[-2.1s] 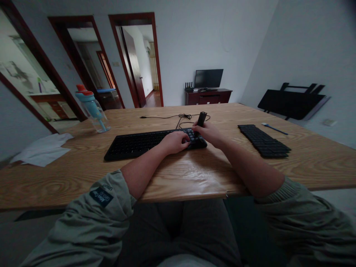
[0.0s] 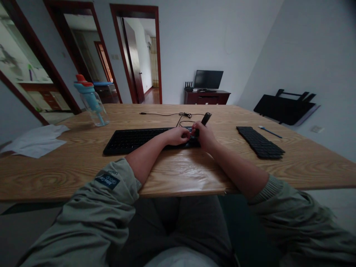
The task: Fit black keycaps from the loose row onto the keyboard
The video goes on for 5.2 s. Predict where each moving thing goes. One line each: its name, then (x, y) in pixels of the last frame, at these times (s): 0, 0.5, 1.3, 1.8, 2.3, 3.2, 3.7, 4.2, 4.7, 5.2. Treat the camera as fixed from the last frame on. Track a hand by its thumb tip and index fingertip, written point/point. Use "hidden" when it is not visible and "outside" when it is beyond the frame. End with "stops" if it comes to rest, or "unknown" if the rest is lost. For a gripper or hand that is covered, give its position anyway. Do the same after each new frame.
black keycap puller tool: (204, 121) (200, 122) (190, 118) (208, 111) (195, 132) (258, 143) (298, 150) (260, 131) (217, 110) (207, 120)
left hand: (186, 140)/(188, 142) (191, 148)/(189, 133) (192, 149)/(190, 133) (190, 145)/(189, 134) (190, 141)/(190, 139) (188, 134)/(189, 132) (187, 136)/(188, 133) (185, 134)/(186, 130) (172, 127)/(173, 126) (163, 131)/(164, 131)
right hand: (195, 125)/(194, 128) (190, 124)/(192, 129) (184, 121)/(186, 126) (197, 114)/(199, 119) (192, 138)/(190, 139) unknown

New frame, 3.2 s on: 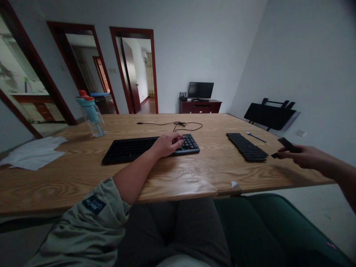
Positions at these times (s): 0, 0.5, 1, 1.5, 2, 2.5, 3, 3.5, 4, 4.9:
black keycap puller tool: (245, 147) (280, 152) (245, 137) (206, 120) (198, 129) (195, 130) (195, 128) (194, 129) (189, 127) (182, 125)
left hand: (182, 142)/(183, 139) (181, 144)/(183, 140) (180, 141)/(181, 138) (168, 135)/(169, 134) (160, 139)/(161, 139) (160, 140)/(161, 139) (161, 141)/(163, 140) (179, 147)/(182, 146) (176, 148)/(179, 148) (173, 146)/(175, 146)

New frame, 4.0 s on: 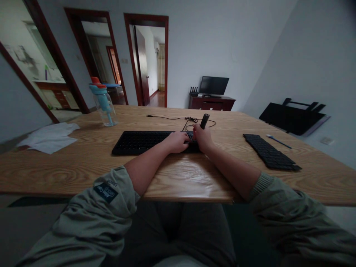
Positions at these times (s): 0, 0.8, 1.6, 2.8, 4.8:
black keycap puller tool: (204, 123) (196, 120) (196, 140) (290, 169) (302, 149)
left hand: (187, 144)/(190, 145) (184, 143)/(186, 142) stops
right hand: (193, 126)/(196, 130) (187, 123)/(191, 128) (197, 147)/(196, 146) (276, 174)/(277, 171) (290, 155)/(281, 149)

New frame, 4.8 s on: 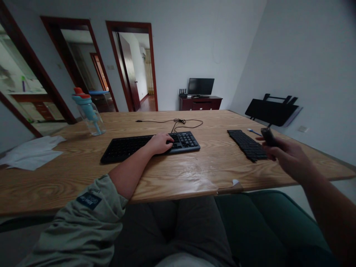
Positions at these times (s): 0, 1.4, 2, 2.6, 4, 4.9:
black keycap puller tool: (270, 139) (196, 124) (196, 124) (197, 125) (191, 125) (180, 126)
left hand: (172, 144)/(174, 142) (181, 145)/(184, 144) (186, 144)/(185, 143) (185, 144)/(186, 145) (180, 144)/(184, 145) (178, 146)/(182, 143)
right hand: (262, 146)/(256, 141) (188, 129)/(192, 134) (187, 128)/(190, 132) (189, 131)/(192, 136) (183, 130)/(186, 134) (177, 129)/(177, 132)

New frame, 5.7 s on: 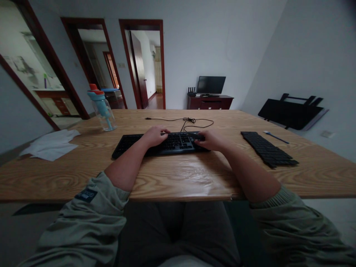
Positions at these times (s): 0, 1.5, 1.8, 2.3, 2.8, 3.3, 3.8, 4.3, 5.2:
black keycap puller tool: (199, 137) (301, 164) (292, 163) (291, 162) (289, 145) (205, 118) (214, 123) stops
left hand: (167, 135)/(170, 134) (168, 137)/(171, 134) (169, 137)/(172, 135) (169, 137)/(172, 136) (169, 137)/(172, 136) (170, 139)/(173, 137) (194, 139)/(197, 139) (196, 144)/(198, 143) (200, 143)/(202, 144)
right hand: (196, 143)/(196, 143) (289, 170)/(288, 170) (281, 170)/(280, 169) (281, 168)/(279, 166) (283, 153)/(279, 151) (205, 123)/(207, 128) (204, 128)/(208, 132) (204, 129)/(206, 132) (203, 133)/(207, 135)

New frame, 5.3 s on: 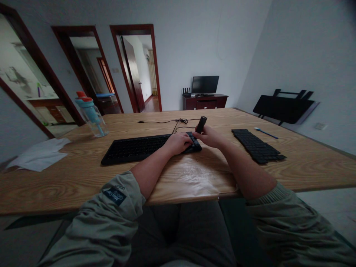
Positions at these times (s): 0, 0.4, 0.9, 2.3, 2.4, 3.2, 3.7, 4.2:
black keycap puller tool: (201, 125) (199, 125) (197, 123) (211, 120) (211, 120) (210, 120) (219, 114) (201, 163)
left hand: (190, 144)/(192, 145) (186, 143)/(189, 144) (185, 144)/(187, 143) (183, 143)/(185, 141) (185, 143)/(186, 141) (193, 141)/(193, 133) (181, 137)/(182, 131) (158, 136)/(160, 133)
right hand: (193, 134)/(196, 135) (193, 133)/(193, 134) (189, 128)/(192, 132) (199, 117)/(202, 126) (200, 117)/(203, 125) (201, 113)/(201, 121) (205, 111)/(206, 114) (199, 168)/(195, 165)

